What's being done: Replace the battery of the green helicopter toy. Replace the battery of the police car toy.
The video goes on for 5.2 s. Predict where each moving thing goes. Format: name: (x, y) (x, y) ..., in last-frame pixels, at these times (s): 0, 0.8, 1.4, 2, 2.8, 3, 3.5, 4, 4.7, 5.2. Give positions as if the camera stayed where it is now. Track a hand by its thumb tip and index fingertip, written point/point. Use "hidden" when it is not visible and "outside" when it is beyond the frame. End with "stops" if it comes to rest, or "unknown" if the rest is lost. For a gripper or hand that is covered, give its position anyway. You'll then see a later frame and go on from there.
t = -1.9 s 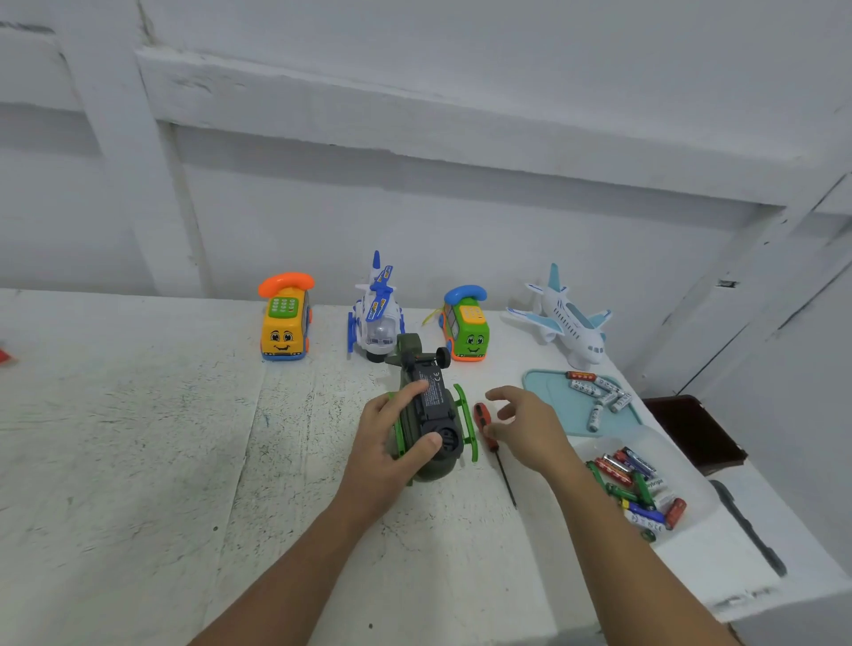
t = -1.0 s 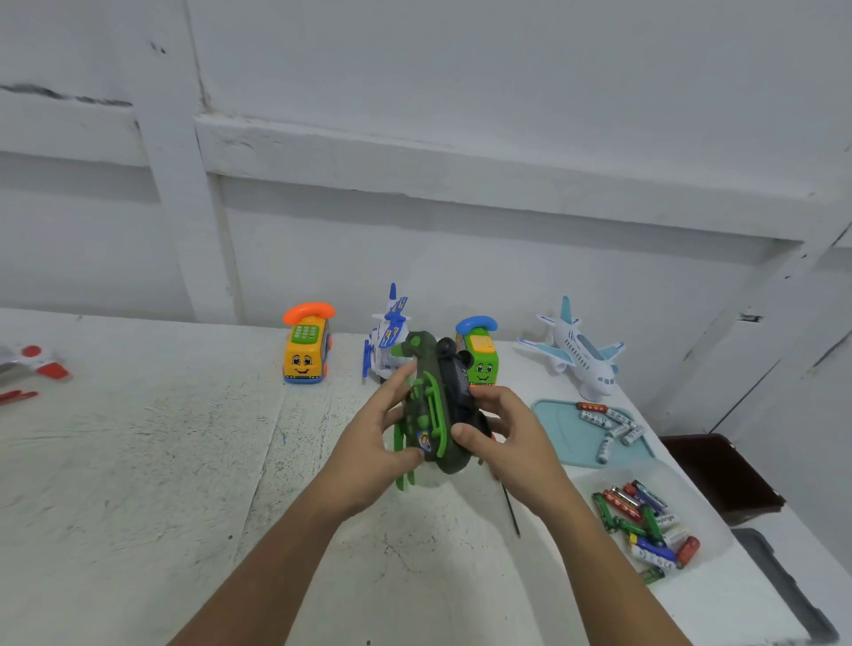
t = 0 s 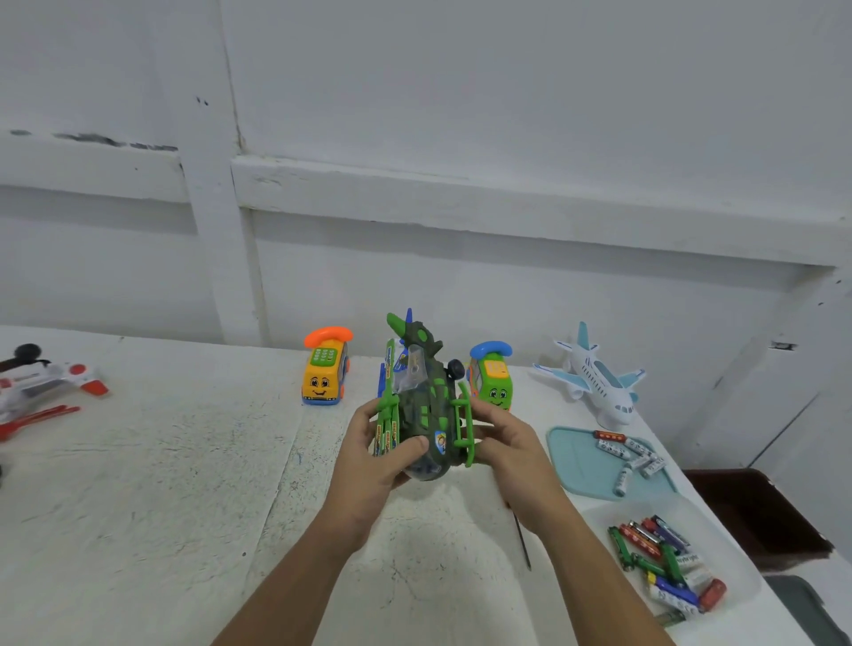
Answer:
green toy helicopter: (426, 404) (307, 381) (210, 346) (216, 352) stops
black and white toy police car: hidden outside outside outside (11, 469) outside (71, 480) (321, 462) (427, 516) (427, 515)
red-handled screwdriver: (520, 535) (520, 535) (520, 535) (520, 535) (520, 535) (520, 535) (520, 535) (520, 535) (520, 535) (502, 444)
black battery cover: hidden hidden hidden hidden hidden hidden (10, 428) (289, 422) (415, 480) (416, 482)
left hand: (425, 443)/(403, 402) (304, 441)/(281, 365) (177, 381)/(186, 328) (192, 376)/(200, 337) outside outside outside (277, 445)/(267, 406) (411, 507)/(406, 447) (411, 510)/(405, 452)
right hand: (468, 447)/(448, 395) (305, 420)/(322, 369) (191, 362)/(211, 334) (207, 358)/(211, 339) (73, 437)/(84, 424) outside (20, 449)/(24, 408) (303, 445)/(300, 400) (480, 471)/(473, 447) (500, 457)/(500, 410)

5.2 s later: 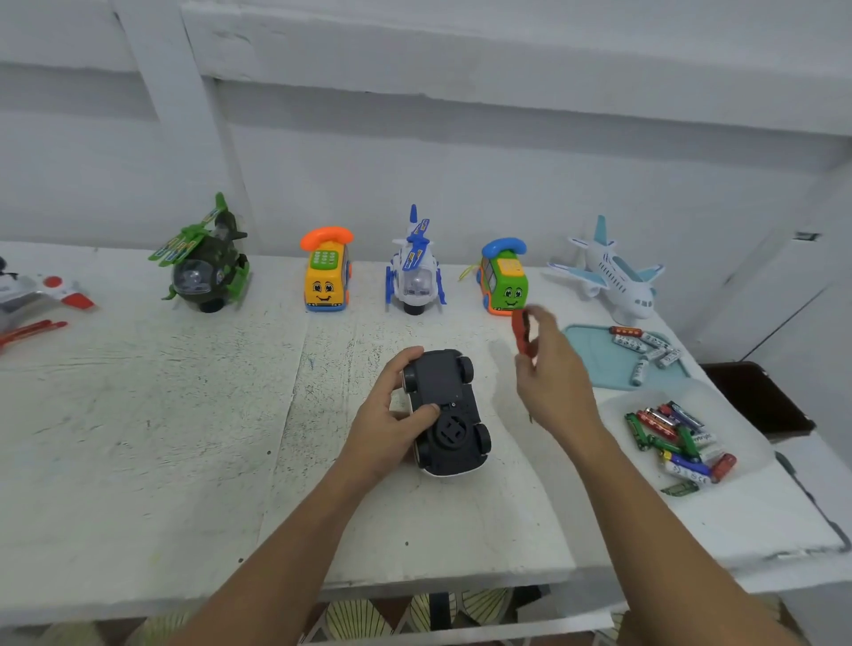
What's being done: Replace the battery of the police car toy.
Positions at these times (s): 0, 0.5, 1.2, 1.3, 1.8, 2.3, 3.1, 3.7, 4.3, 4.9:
red-handled screwdriver: (522, 341) (515, 340) (516, 348) (516, 348) (498, 348) (483, 345) (479, 353) stops
right hand: (523, 351)/(524, 304) (499, 347)/(541, 292) (497, 356)/(539, 301) (498, 359)/(536, 306) (482, 346)/(499, 310) (471, 348)/(466, 315) (485, 334)/(465, 308) (480, 335)/(465, 302) (492, 340)/(465, 313) (486, 335)/(473, 300)

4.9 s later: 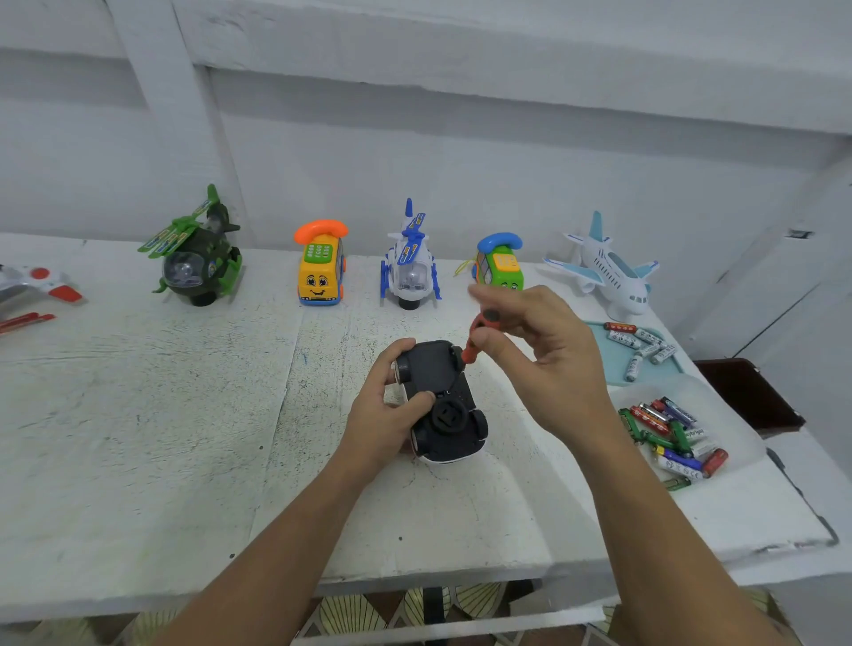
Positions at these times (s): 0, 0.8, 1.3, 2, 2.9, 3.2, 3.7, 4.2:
red-handled screwdriver: (474, 346) (472, 352) (474, 345) (481, 342) (521, 378) (517, 382) stops
right hand: (481, 329)/(469, 293) (476, 332)/(466, 307) (490, 327)/(471, 287) (476, 340)/(465, 312) (487, 393)/(545, 346) (481, 392)/(541, 353) (481, 393)/(541, 362) (478, 387)/(537, 362)

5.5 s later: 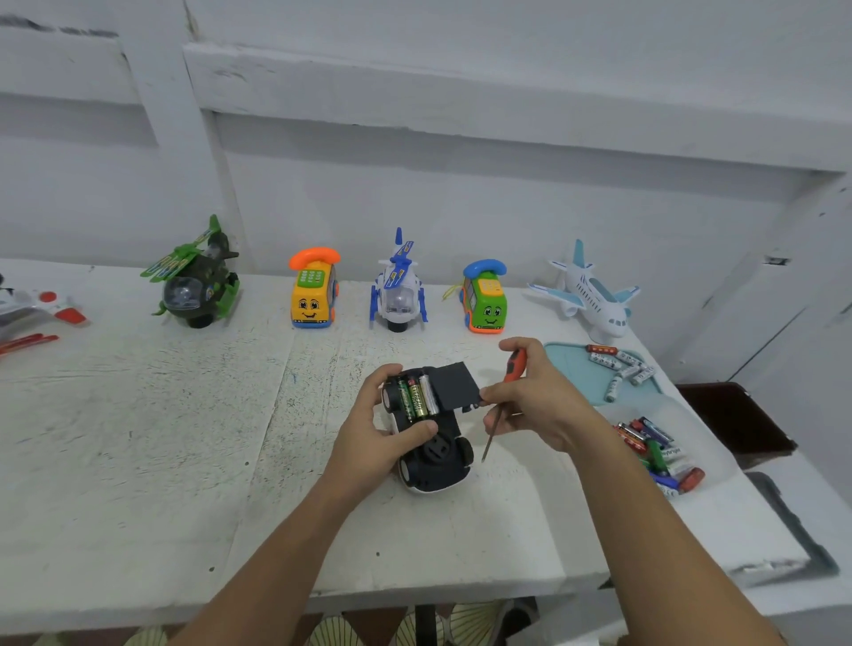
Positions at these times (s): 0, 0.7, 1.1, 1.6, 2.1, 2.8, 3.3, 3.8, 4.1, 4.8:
black and white toy police car: (427, 429) (410, 425) (458, 413) (581, 404) (642, 401) (652, 414) (645, 406) (646, 416) (649, 421) (649, 409)
red-handled screwdriver: (507, 385) (424, 420) (499, 308) (754, 312) outside outside outside outside outside outside
black battery cover: (454, 386) (470, 416) stops
black and gold battery: (417, 397) (416, 395) (468, 381) (567, 370) (608, 369) (657, 433) stops
plain white battery: (429, 394) (417, 389) (470, 378) (595, 369) (622, 373) (657, 379) (643, 372) (662, 378) (680, 427) hidden
green battery: (406, 400) (407, 397) (458, 382) (554, 369) (591, 367) (583, 375) stops
left hand: (434, 424)/(406, 367) (401, 413)/(393, 360) (448, 400)/(447, 342) (568, 388)/(572, 329) (631, 390)/(635, 331) (638, 408)/(644, 344) (632, 399)/(617, 338) (639, 411)/(642, 346) (638, 414)/(657, 353) (625, 404)/(616, 341)
right hand: (484, 400)/(497, 351) (501, 413)/(511, 363) (535, 339)/(605, 300) (645, 325)/(726, 294) (705, 338)/(779, 304) (714, 405)/(788, 361) (690, 394)/(758, 368) (712, 396)/(774, 374) (727, 412)/(803, 383) (680, 390)/(758, 344)

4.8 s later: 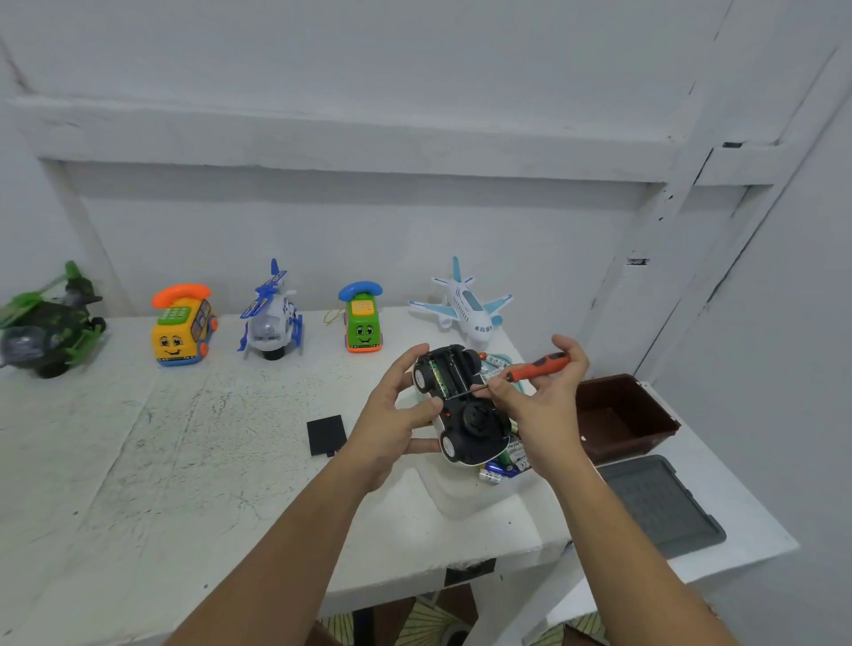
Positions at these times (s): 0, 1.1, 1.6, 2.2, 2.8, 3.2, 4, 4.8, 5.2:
black and white toy police car: (462, 404) (457, 409) (418, 393) (290, 411) (277, 423) (277, 423) (277, 423) (269, 424) (266, 421)
red-handled screwdriver: (524, 372) (566, 388) (516, 376) (316, 375) (305, 397) (294, 387) stops
green battery: (443, 380) (475, 448) stops
white labelled battery: hidden hidden hidden (465, 364) (465, 364) (416, 366) (275, 370) (241, 397) (242, 393)
left hand: (441, 401)/(431, 345) (449, 402)/(462, 341) (395, 387)/(387, 333) (263, 406)/(259, 358) (255, 417)/(247, 369) (255, 417)/(246, 369) (252, 419)/(245, 371) (248, 416)/(243, 369) (245, 414)/(242, 368)
right hand: (489, 382)/(542, 334) (540, 393)/(593, 365) (499, 380)/(549, 336) (359, 402)/(363, 348) (352, 428)/(356, 374) (423, 376)/(430, 361) (278, 376)/(290, 352) (256, 401)/(255, 394) (255, 407)/(251, 399)

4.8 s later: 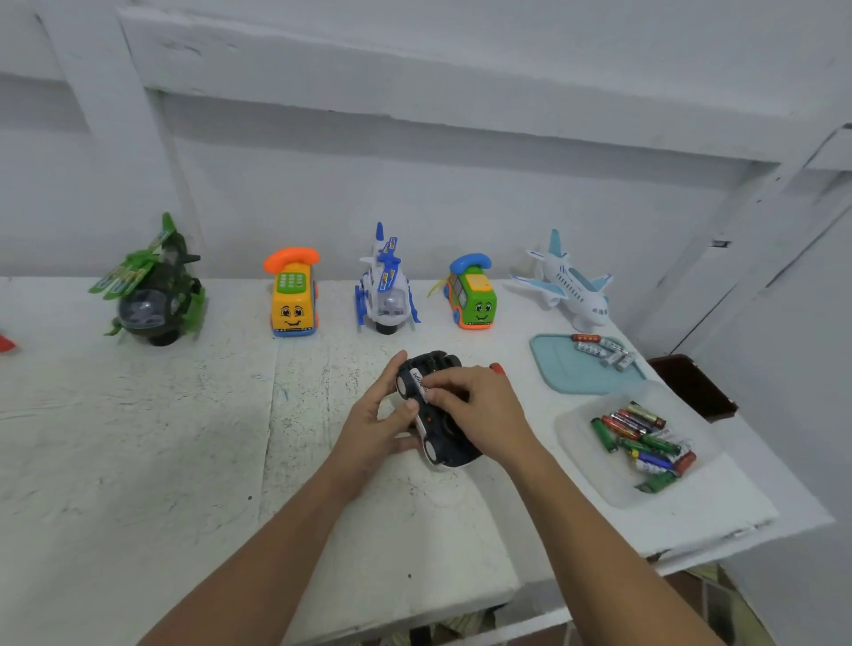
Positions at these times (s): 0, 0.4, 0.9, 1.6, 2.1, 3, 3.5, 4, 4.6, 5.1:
black and white toy police car: (438, 410) (437, 408) (443, 403) (444, 404) (444, 405) (444, 408) (443, 408) (473, 393) (565, 347) (608, 340)
white labelled battery: (418, 384) (416, 379) (418, 381) (422, 380) (420, 382) (420, 384) (420, 385) (451, 364) (549, 319) (594, 314)
red battery: (586, 337) (586, 337) (565, 336) (534, 335) (460, 336) (427, 374) (425, 374) (457, 360) (545, 321) (583, 315)
left hand: (415, 401)/(404, 350) (414, 399)/(405, 350) (410, 395)/(399, 350) (412, 395)/(405, 350) (413, 398)/(404, 352) (413, 401)/(404, 351) (414, 401)/(407, 352) (444, 377)/(439, 329) (538, 332)/(536, 292) (581, 328)/(581, 289)
right hand: (429, 387)/(420, 378) (425, 393)/(416, 384) (570, 347)/(563, 335) (540, 334)/(531, 331) (468, 339)/(451, 327) (421, 374)/(408, 352) (425, 379)/(426, 350) (457, 363)/(458, 331) (627, 360)/(625, 347) (633, 362)/(634, 354)

